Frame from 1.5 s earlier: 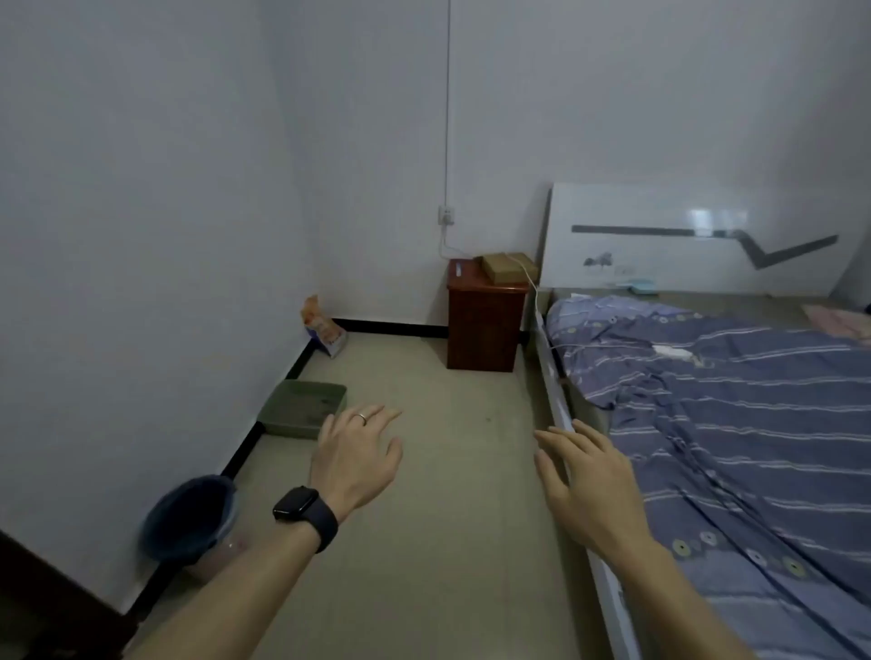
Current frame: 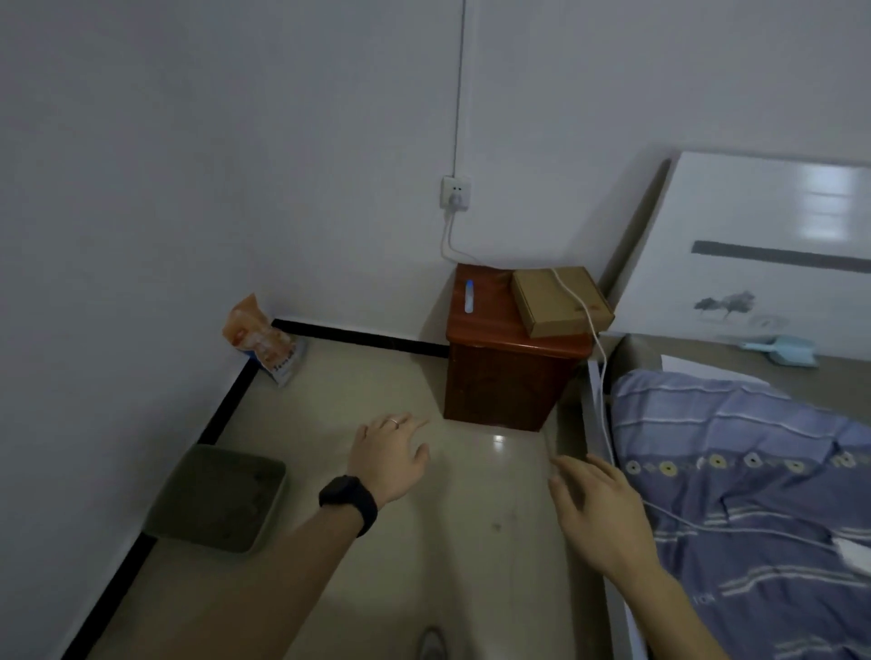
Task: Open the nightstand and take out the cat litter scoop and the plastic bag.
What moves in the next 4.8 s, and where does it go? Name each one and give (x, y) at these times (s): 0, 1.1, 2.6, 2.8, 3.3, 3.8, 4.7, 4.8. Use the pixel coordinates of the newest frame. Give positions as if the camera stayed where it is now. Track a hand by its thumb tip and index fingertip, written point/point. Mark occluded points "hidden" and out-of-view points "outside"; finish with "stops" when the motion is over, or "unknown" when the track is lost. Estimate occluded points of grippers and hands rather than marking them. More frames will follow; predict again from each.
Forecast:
red-brown wooden nightstand door: (499, 400) hidden (505, 393) (508, 395) (505, 408) (516, 440) (564, 459) (575, 447)
left hand: (427, 444)/(428, 418) (454, 372)/(447, 367) (471, 367)/(454, 367) (471, 375)/(457, 372) (459, 389)/(456, 396) (493, 380)/(502, 360) (496, 385)/(501, 362) (491, 393)/(496, 372)
right hand: (555, 477)/(556, 459) (494, 381)/(497, 381) (486, 381)/(512, 387) (493, 388)/(517, 389) (491, 385)/(532, 386) (517, 421)/(551, 400) (545, 439)/(562, 418) (531, 436)/(545, 414)

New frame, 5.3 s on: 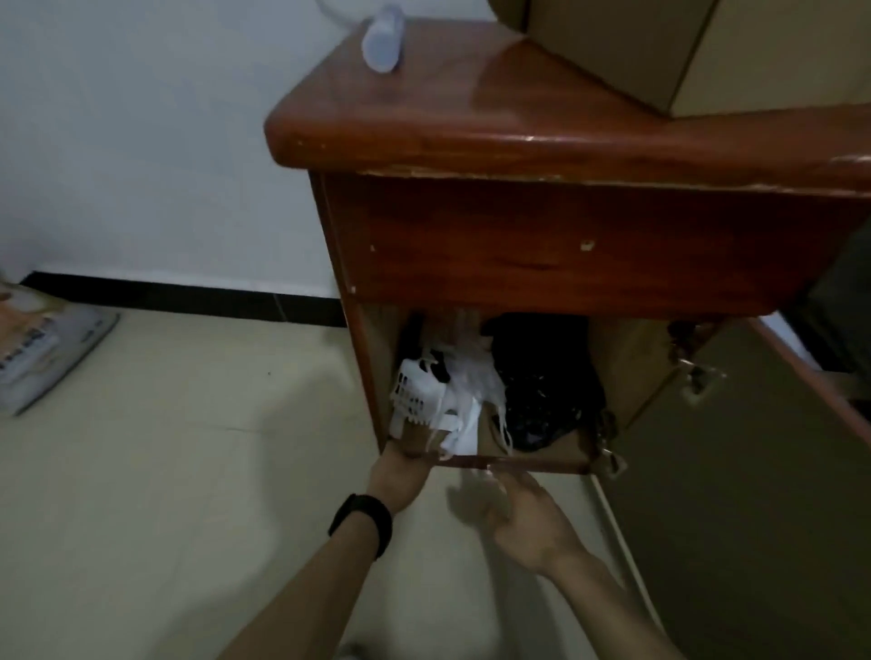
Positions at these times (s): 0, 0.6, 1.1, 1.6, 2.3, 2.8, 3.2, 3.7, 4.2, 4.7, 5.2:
red-brown wooden nightstand door: (749, 504) (749, 504) (749, 504) (749, 504) (749, 504) (749, 504) (727, 557) (662, 567) (531, 476) (528, 407) (532, 401)
white slotted cat litter scoop: (419, 391) (424, 376) (385, 449) (226, 584) (166, 625) (180, 633) stops
translucent plastic bag with red print: (471, 365) (468, 373) (446, 389) (340, 498) (244, 537) (253, 548) stops
left hand: (444, 450)/(429, 444) (407, 399)/(408, 402) (368, 474)/(370, 482) (206, 630)/(211, 635) outside (291, 479)/(247, 441) (517, 300)/(520, 155) (512, 311)/(533, 144) (373, 251)/(414, 88) (341, 235)/(389, 101) (331, 254)/(381, 121)
right hand: (488, 514)/(486, 462) (480, 399)/(487, 389) (487, 434)/(482, 437) (330, 572)/(327, 566) (275, 597)/(278, 549) (466, 484)/(463, 436) outside outside (546, 490)/(725, 442) (460, 311)/(587, 336) (462, 294)/(572, 318)

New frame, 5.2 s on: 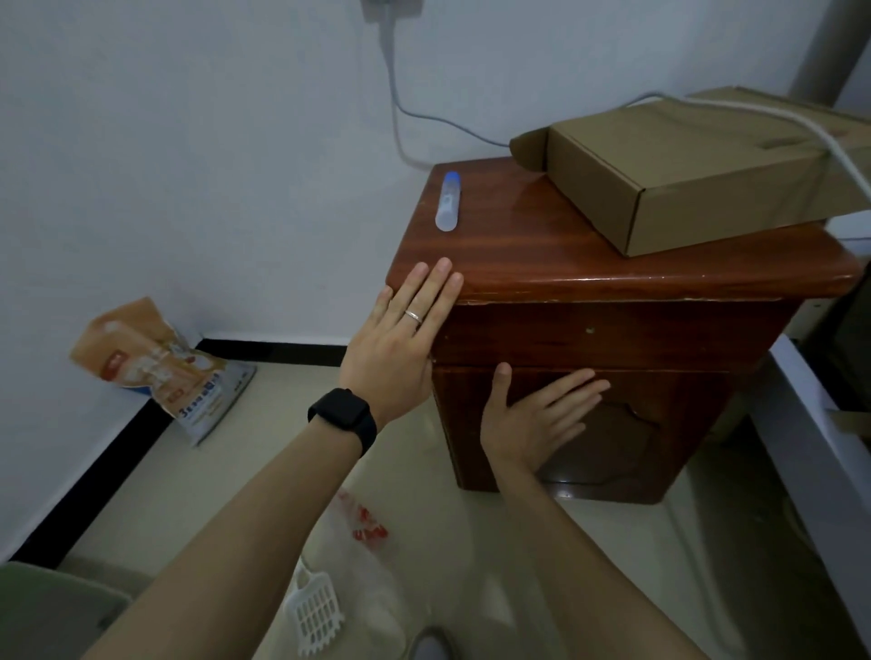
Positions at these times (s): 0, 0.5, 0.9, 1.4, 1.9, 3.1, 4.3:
white slotted cat litter scoop: (313, 608) (313, 608) (313, 608) (313, 608) (308, 623) outside outside
translucent plastic bag with red print: (358, 551) (358, 551) (358, 551) (358, 551) (350, 542) outside outside
left hand: (423, 350)/(449, 278) (411, 412)/(429, 338) outside/(220, 626) (263, 650)/(246, 626) (280, 643)/(285, 646) outside outside
right hand: (506, 364)/(590, 376) (491, 429)/(526, 383) (369, 596)/(362, 562) (330, 595)/(355, 532) (359, 559)/(385, 570) outside outside

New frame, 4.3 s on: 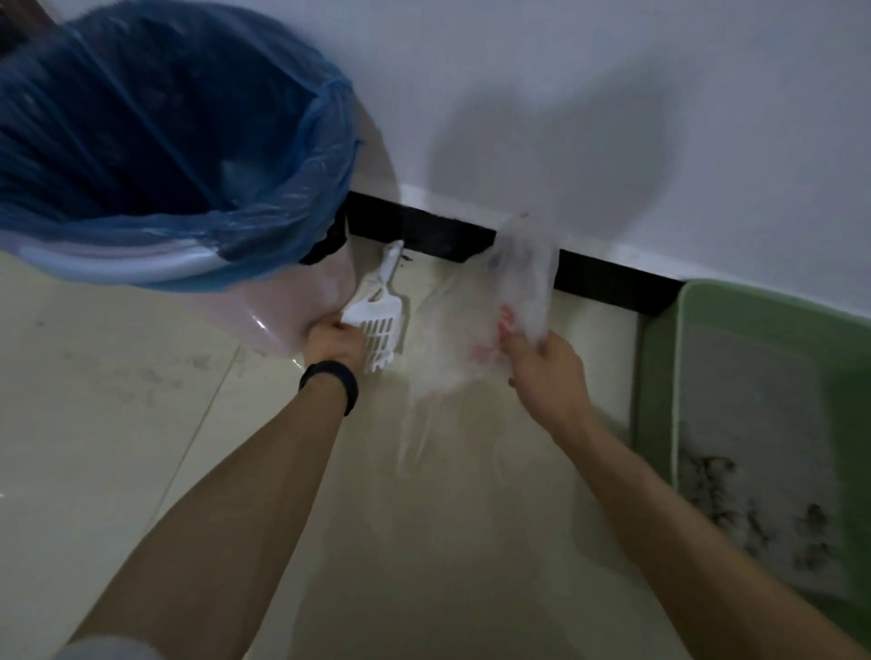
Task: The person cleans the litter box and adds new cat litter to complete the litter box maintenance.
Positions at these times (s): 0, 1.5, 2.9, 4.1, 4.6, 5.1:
translucent plastic bag with red print: (483, 313) (423, 374) (452, 329) (269, 513) (256, 518) (276, 588)
left hand: (343, 329)/(350, 324) (404, 323)/(399, 319) (393, 304)/(391, 273) (166, 475)/(184, 466) (243, 530)/(258, 517) (261, 608)/(278, 530)
right hand: (509, 311)/(495, 346) (485, 368)/(509, 313) (581, 325)/(583, 310) (368, 458)/(376, 464) (285, 504)/(279, 493) (279, 581)/(328, 585)

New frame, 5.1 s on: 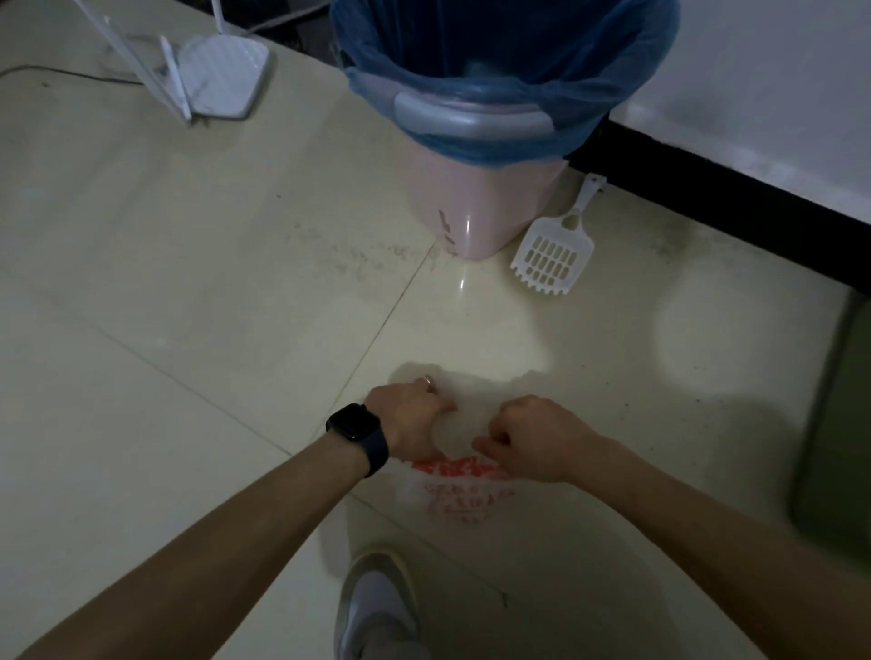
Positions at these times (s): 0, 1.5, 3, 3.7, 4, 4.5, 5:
translucent plastic bag with red print: (463, 442) (470, 365) (471, 360) (475, 348) (484, 346) (492, 343) (492, 343)
left hand: (449, 454)/(459, 402) (466, 387)/(472, 343) (441, 388)/(463, 318) (466, 383)/(467, 310) (472, 350)/(479, 312) (618, 263)/(616, 224) (595, 271)/(546, 211)
right hand: (473, 435)/(509, 451) (512, 371)/(508, 355) (500, 392)/(499, 314) (505, 387)/(505, 317) (523, 355)/(515, 318) (676, 284)/(681, 249) (662, 326)/(663, 293)

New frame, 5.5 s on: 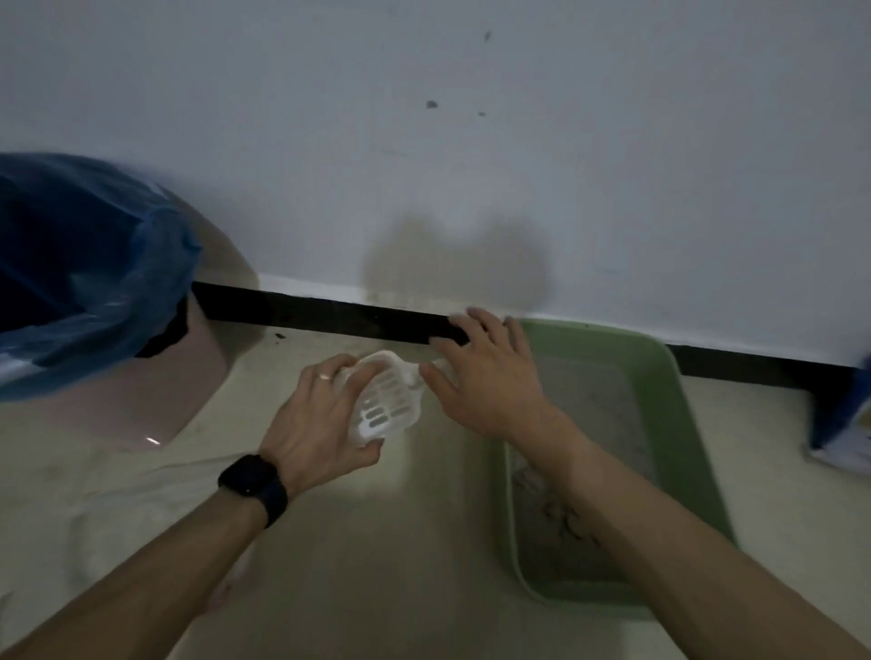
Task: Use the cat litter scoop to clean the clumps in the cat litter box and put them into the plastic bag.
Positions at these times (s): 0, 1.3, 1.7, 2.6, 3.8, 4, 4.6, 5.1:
white slotted cat litter scoop: (385, 399) (538, 447) (566, 428) (587, 428) (299, 460) (240, 502) (287, 417) (315, 397)
translucent plastic bag with red print: (150, 524) (150, 524) (150, 524) (150, 524) (150, 524) (159, 556) (250, 459) (255, 460)
gray-brown cat litter clumps: hidden (546, 429) (578, 418) (594, 432) (301, 460) (238, 499) (250, 439) (250, 439)
left hand: (382, 448)/(379, 362) (510, 456)/(492, 396) (511, 457)/(495, 395) (510, 453)/(495, 398) (76, 607)/(68, 560) (110, 598)/(73, 546) (207, 489)/(134, 450) (210, 487)/(163, 440)
right hand: (426, 362)/(433, 338) (578, 459)/(574, 479) (605, 480)/(597, 488) (622, 507)/(619, 490) (346, 522)/(334, 509) (283, 546)/(277, 532) (337, 427)/(307, 402) (353, 430)/(338, 404)

